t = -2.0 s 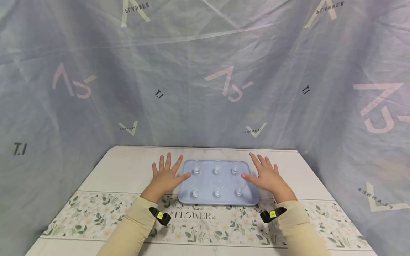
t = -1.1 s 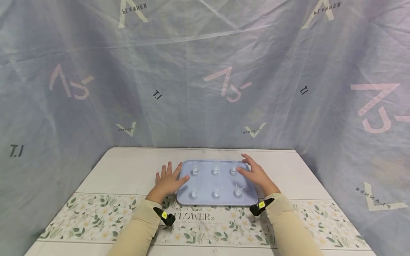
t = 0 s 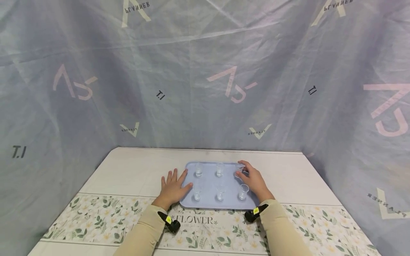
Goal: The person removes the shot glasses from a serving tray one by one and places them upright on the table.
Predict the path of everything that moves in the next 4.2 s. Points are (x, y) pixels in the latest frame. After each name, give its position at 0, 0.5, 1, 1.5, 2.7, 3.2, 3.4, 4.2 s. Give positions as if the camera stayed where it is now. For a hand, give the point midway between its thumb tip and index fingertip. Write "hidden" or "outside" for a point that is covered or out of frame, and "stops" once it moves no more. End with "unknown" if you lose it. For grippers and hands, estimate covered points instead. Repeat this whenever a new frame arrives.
clear shot glass: (239, 171) (243, 171) (256, 169) (282, 173) (292, 174) stops
right hand: (238, 168) (241, 168) (257, 166) (284, 169) (293, 171) (292, 167) (288, 165) (262, 169)

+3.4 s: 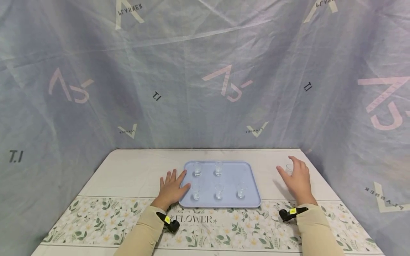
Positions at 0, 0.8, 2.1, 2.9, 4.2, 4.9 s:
clear shot glass: (241, 191) (241, 191) (242, 190) (243, 190) (257, 174) (263, 169)
right hand: (286, 162) (260, 166) (242, 188) (242, 191) (257, 172) (264, 169)

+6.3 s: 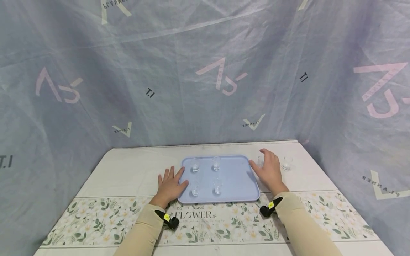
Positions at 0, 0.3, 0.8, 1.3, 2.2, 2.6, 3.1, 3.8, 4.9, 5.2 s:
clear shot glass: (216, 164) (216, 164) (216, 164) (217, 164) (217, 164) (225, 167) (249, 174) (284, 176) (293, 174) (293, 174)
right hand: (257, 156) (245, 153) (225, 158) (218, 161) (218, 162) (223, 166) (248, 171) (285, 173) (296, 171) (295, 171)

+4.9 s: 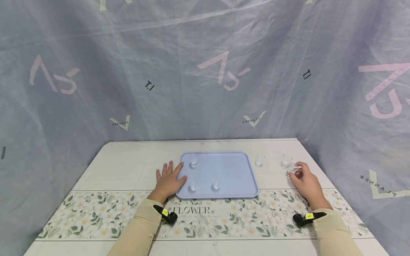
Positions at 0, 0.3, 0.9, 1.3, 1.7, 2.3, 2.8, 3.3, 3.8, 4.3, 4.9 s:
clear shot glass: (216, 183) (216, 183) (216, 183) (216, 183) (216, 183) (216, 183) (216, 183) (217, 182) (217, 182) (220, 180) (242, 171)
right hand: (295, 169) (294, 169) (292, 158) (276, 156) (259, 157) (238, 164) (225, 173) (218, 179) (216, 181) (219, 179) (241, 169)

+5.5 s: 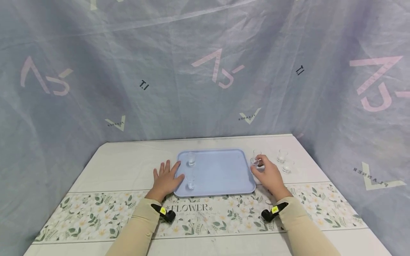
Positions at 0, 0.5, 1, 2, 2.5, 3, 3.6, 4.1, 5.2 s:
right hand: (255, 163) (260, 164) (261, 165) (261, 159) (249, 157) (250, 160) (242, 154) (212, 154) (190, 157)

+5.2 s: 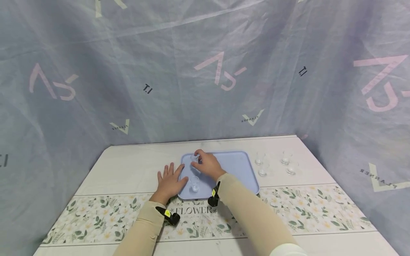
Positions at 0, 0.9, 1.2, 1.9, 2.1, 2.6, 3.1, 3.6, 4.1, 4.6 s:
clear shot glass: (195, 161) (213, 161) (230, 167) (274, 179) (286, 180) (297, 180) stops
right hand: (194, 159) (211, 161) (228, 166) (272, 178) (284, 179) (295, 179) (295, 180) (295, 178) stops

